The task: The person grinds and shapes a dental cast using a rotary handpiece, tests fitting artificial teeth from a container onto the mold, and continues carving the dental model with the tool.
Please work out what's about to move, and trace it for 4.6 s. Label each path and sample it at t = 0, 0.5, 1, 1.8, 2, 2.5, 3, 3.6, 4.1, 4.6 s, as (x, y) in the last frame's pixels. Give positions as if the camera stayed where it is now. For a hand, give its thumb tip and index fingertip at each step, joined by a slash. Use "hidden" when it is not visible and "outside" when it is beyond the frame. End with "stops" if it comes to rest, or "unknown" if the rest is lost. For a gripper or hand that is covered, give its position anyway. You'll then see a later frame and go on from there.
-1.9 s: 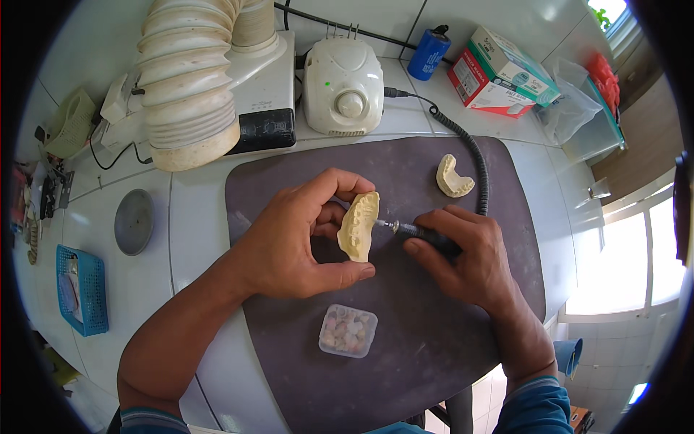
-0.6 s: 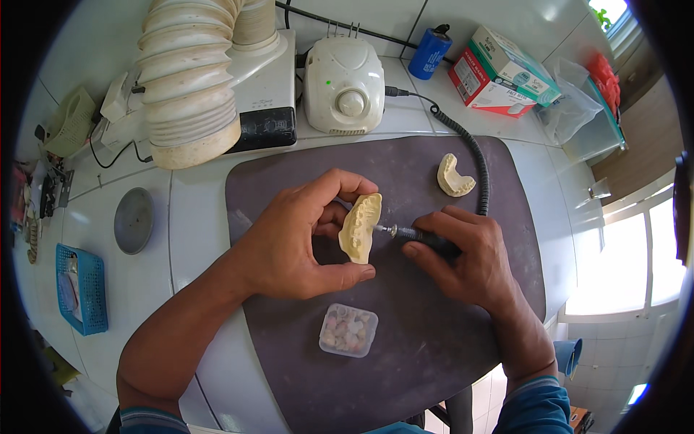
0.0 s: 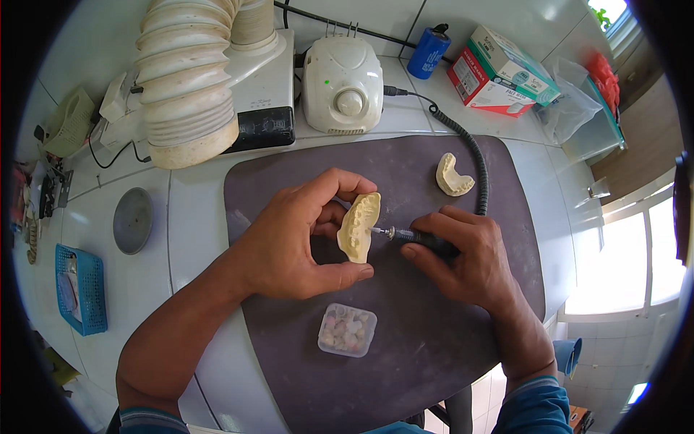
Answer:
yellow plaster dental cast: (359, 227) (362, 212) stops
left hand: (363, 279)/(373, 192) (365, 263)/(374, 172) (365, 263)/(378, 172) (367, 263)/(373, 173) (370, 262)/(369, 172) (371, 259)/(364, 172) (371, 263)/(368, 174) (364, 258)/(374, 172) (369, 262)/(375, 176) (370, 262)/(375, 177)

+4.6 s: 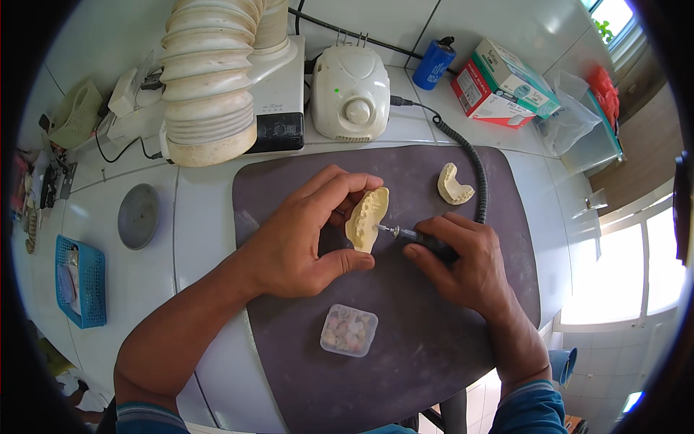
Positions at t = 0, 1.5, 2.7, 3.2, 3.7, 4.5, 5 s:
left hand: (372, 266)/(379, 184) (369, 266)/(380, 186) (368, 264)/(379, 182) (366, 263)/(377, 180) (368, 259)/(371, 177) (371, 258)/(363, 174) (374, 259)/(363, 176)

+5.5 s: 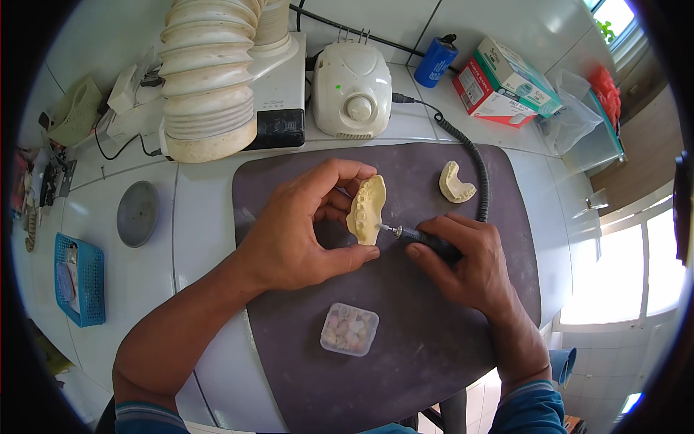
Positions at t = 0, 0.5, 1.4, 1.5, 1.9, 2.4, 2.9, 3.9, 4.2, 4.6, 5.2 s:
left hand: (371, 260)/(374, 175) (368, 261)/(380, 177) (369, 268)/(381, 189) (369, 268)/(381, 190) (369, 268)/(381, 189) (367, 264)/(379, 184) (365, 257)/(374, 177) (368, 265)/(380, 187) (367, 265)/(381, 186) (365, 259)/(380, 182) (367, 258)/(379, 179)

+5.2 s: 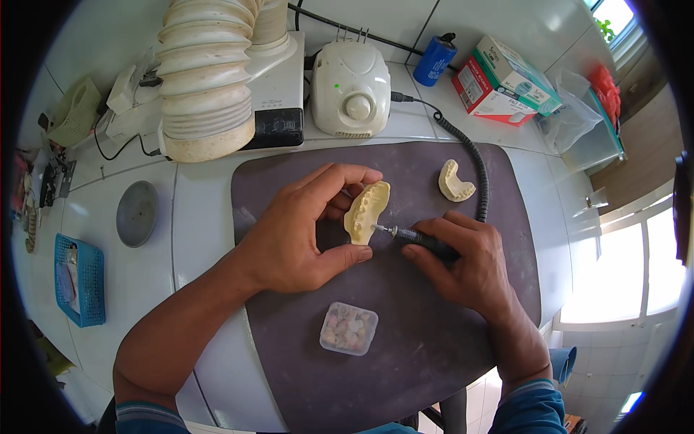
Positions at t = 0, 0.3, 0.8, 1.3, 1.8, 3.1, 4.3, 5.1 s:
yellow plaster dental cast: (367, 213) (365, 211) (366, 211) (364, 206) (364, 204) (347, 191) (357, 198) (357, 198)
black rotary handpiece with coiled cord: (428, 242) (428, 243) (429, 243) (416, 238) (431, 228) (404, 215) (441, 241) (441, 241)
left hand: (367, 256)/(378, 178) (367, 256)/(375, 177) (363, 257)/(372, 180) (357, 245)/(354, 174) (368, 242)/(364, 171) (328, 201)/(321, 152) (444, 269)/(432, 257) (505, 226)/(472, 175)
right hand: (407, 253)/(419, 232) (406, 254)/(419, 234) (406, 255)/(419, 236) (394, 245)/(403, 226) (408, 238)/(421, 219) (385, 227)/(405, 199) (490, 426)/(491, 422) (651, 160)/(648, 151)

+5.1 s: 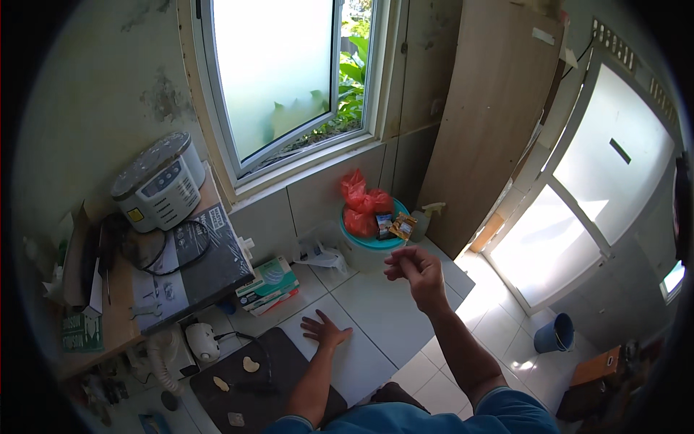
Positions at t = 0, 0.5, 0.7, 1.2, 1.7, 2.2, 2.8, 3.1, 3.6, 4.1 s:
frosted glass window sash: (275, 71) (275, 71) (274, 79) (284, 86) (298, 118) stops
left hand: (352, 331)/(312, 312) (360, 335)/(314, 320) (362, 334)/(314, 321) (359, 329)/(314, 319) (360, 322)/(316, 315) (351, 321)/(322, 312) outside/(332, 432) outside outside outside
right hand: (400, 258)/(392, 253) (371, 19)/(353, 19) outside outside unknown

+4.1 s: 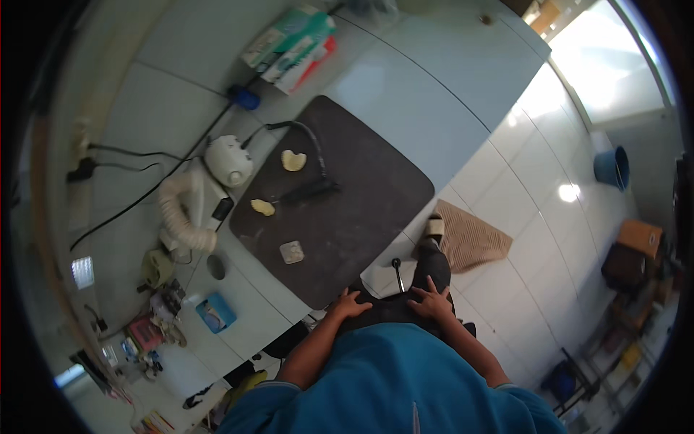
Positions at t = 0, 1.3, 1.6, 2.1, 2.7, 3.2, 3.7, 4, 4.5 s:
left hand: (372, 304)/(358, 291) (343, 294)/(326, 289) (343, 288)/(321, 278) (349, 269)/(322, 256) (350, 296)/(338, 274) (268, 201)/(250, 186) (282, 195)/(247, 177) (288, 210)/(258, 187) (286, 210)/(262, 185)
right hand: (407, 304)/(412, 290) (444, 297)/(433, 287) (443, 292)/(433, 280) (434, 276)/(428, 265) (424, 275)/(419, 265) (314, 226)/(303, 224) (297, 182)/(292, 174) (314, 193)/(306, 175) (312, 189)/(305, 175)

